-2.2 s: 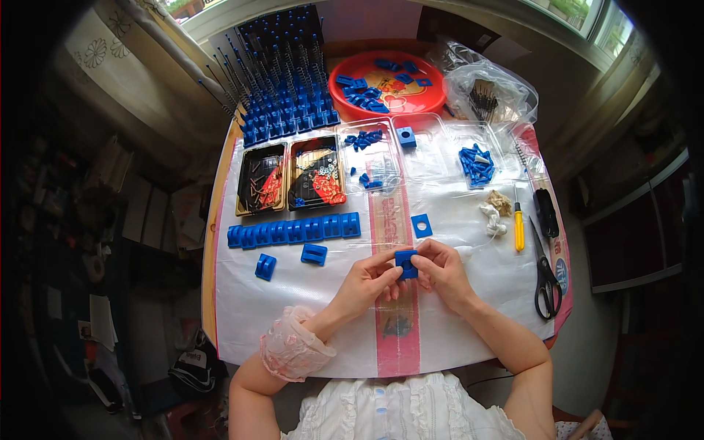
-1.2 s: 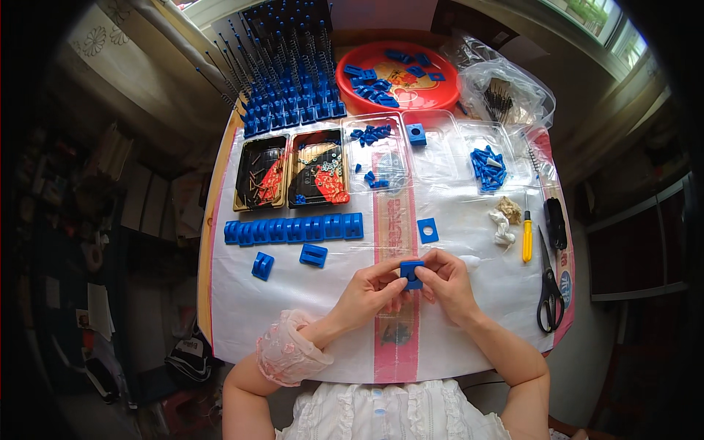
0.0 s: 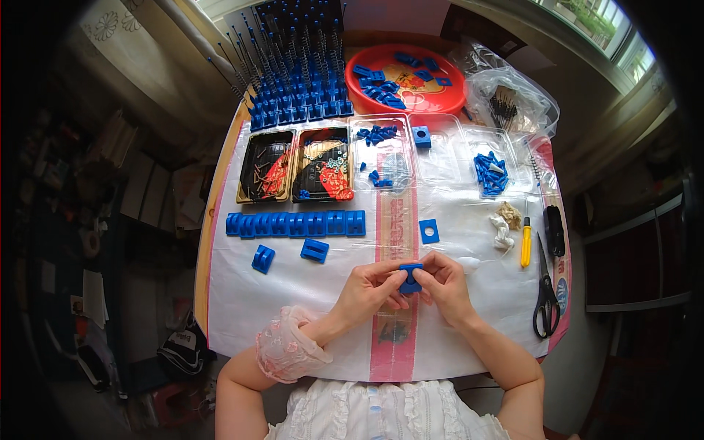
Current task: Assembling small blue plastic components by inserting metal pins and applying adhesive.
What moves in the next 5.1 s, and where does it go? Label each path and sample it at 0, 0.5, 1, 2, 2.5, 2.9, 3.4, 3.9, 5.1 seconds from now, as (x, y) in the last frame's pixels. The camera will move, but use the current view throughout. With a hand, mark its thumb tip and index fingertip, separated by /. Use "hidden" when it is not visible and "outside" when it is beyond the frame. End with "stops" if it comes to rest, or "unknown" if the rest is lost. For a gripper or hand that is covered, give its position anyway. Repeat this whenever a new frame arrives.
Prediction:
right hand: (416, 271)/(416, 272) (416, 271)/(416, 272) (417, 272)/(416, 273) (410, 286)/(414, 270) stops

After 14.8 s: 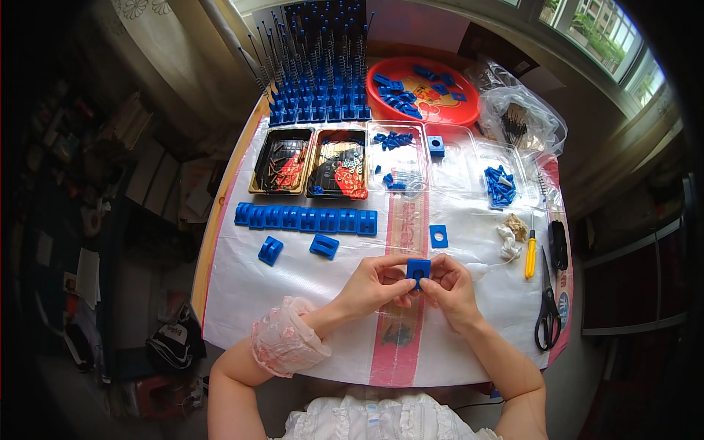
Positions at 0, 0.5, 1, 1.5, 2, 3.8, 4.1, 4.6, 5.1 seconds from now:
left hand: (413, 283)/(423, 260) (413, 284)/(423, 260) (413, 295)/(430, 273) (414, 296)/(431, 273) (414, 296)/(431, 273) (404, 258)/(421, 256) (413, 265)/(428, 251) (415, 273)/(419, 247) (415, 275)/(419, 250)
right hand: (422, 281)/(424, 271) (424, 280)/(425, 271) (421, 279)/(424, 275) (421, 279)/(425, 278) (421, 279)/(424, 278) (431, 268)/(426, 266) (432, 264)/(424, 262) (427, 274)/(425, 269) (422, 279)/(419, 273)

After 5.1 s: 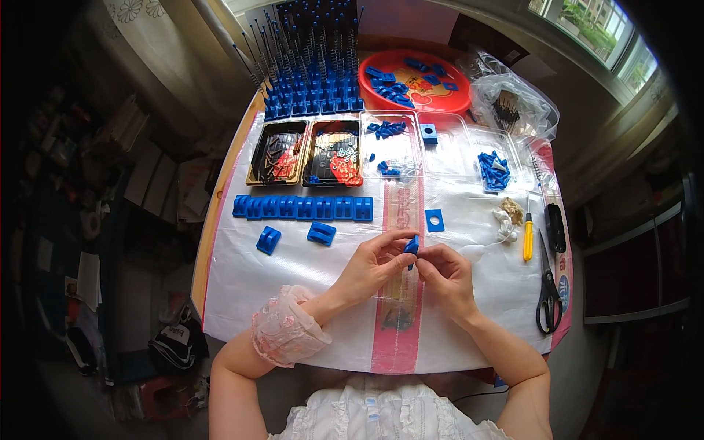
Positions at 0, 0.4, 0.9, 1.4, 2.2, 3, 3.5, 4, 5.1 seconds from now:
blue plastic block with round hole: (411, 250) (413, 255) (414, 259) (415, 259) (406, 245) (400, 241) (406, 235) (288, 238) hidden
blue plastic block with slotted arch: (321, 233) (321, 233) (321, 233) (321, 233) (321, 233) (321, 233) (321, 233) (321, 233) (343, 238)
left hand: (412, 259)/(415, 234) (413, 258)/(410, 249) (412, 257)/(413, 253) (409, 258)/(415, 247) (398, 241)/(407, 235) (389, 234)/(407, 233) (402, 240)/(414, 221) (285, 240)/(280, 229) (331, 234)/(347, 227)

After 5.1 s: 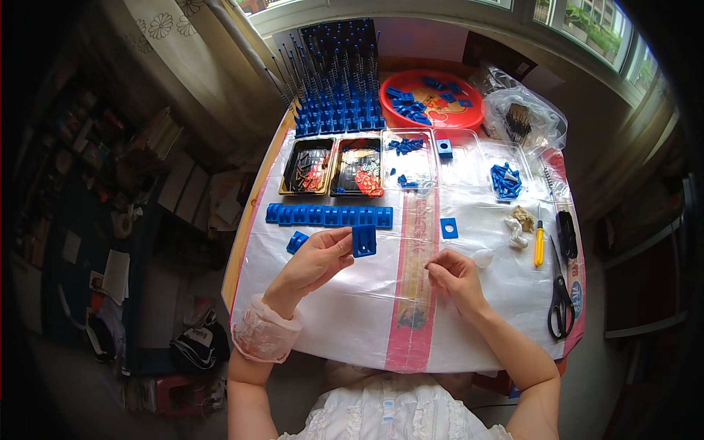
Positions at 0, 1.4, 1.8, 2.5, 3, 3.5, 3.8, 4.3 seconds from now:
blue plastic block with slotted arch: (364, 241) (379, 266) (379, 266) (386, 261) (385, 253) (383, 249) (382, 247) hidden
flat blue plate with round hole: (449, 228) (449, 228) (449, 228) (449, 228) (449, 228) (449, 228) (451, 224) (445, 252)
left hand: (353, 237)/(368, 231) (283, 233)/(289, 226) (300, 241)/(294, 229) (383, 269)/(378, 257) (386, 265)/(370, 255) (435, 235)/(430, 219) (447, 233)/(439, 214) (447, 254)/(440, 251)
right hand: (431, 267)/(428, 269) (430, 266)/(429, 269) (430, 266)/(428, 268) (428, 269)/(425, 270) (427, 268)/(424, 269) (422, 295)/(422, 293) (416, 302)/(417, 300) (539, 308)/(547, 311)

